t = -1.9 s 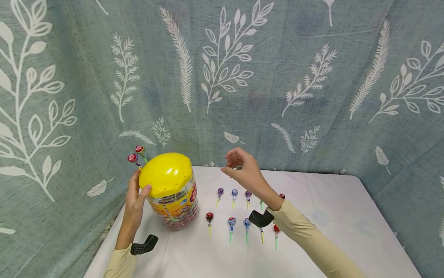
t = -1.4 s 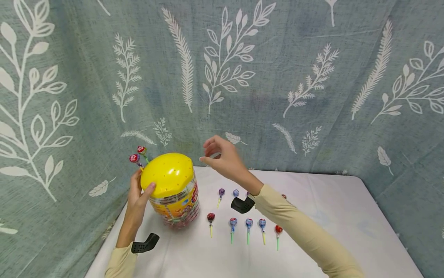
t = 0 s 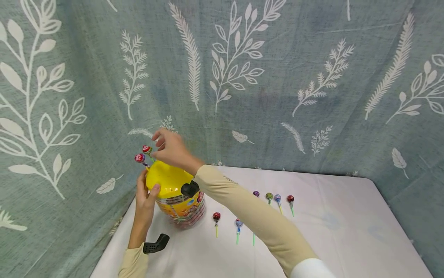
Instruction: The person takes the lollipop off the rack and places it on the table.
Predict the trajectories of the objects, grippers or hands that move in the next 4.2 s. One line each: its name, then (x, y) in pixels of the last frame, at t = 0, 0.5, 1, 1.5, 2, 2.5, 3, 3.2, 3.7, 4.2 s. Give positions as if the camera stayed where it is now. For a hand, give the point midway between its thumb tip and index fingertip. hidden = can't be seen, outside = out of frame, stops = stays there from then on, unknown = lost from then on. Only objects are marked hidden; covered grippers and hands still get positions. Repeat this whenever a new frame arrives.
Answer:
green lollipop with green stick: (147, 150) (147, 150) (147, 145) (155, 139) (179, 137) (193, 142) (201, 148) (206, 153) (221, 160) (235, 167)
right hand: (145, 148) (143, 151) (141, 147) (147, 141) (170, 138) (185, 143) (193, 150) (198, 155) (212, 162) (226, 169)

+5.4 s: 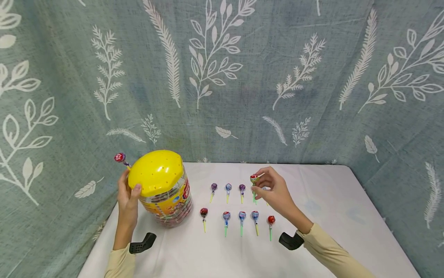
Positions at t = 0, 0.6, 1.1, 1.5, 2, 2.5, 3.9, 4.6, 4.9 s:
green lollipop with green stick: (255, 181) (264, 198) (279, 208) (281, 216) (277, 225) (271, 227) stops
right hand: (245, 182) (258, 194) (268, 205) (272, 213) (273, 221) (267, 213) (191, 165) (153, 155) (134, 155)

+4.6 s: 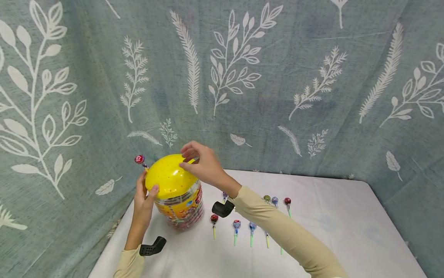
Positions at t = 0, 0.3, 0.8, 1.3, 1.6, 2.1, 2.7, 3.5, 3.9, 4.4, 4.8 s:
purple lollipop with yellow stick: (140, 160) (140, 160) (140, 160) (140, 159) (141, 159) (138, 149) (159, 143) (189, 143) (200, 146) (216, 153) (229, 158)
right hand: (173, 158) (155, 156) (137, 157) (133, 160) (134, 160) (131, 150) (152, 144) (181, 144) (192, 146) (208, 154) (220, 159)

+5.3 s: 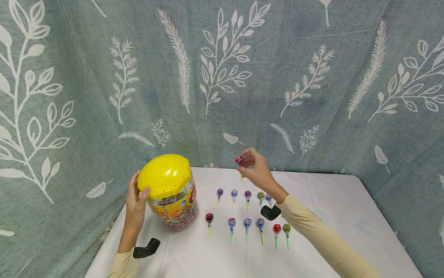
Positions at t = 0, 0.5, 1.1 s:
purple lollipop with yellow stick: (240, 162) (257, 169) (274, 181)
right hand: (230, 162) (246, 169) (264, 181)

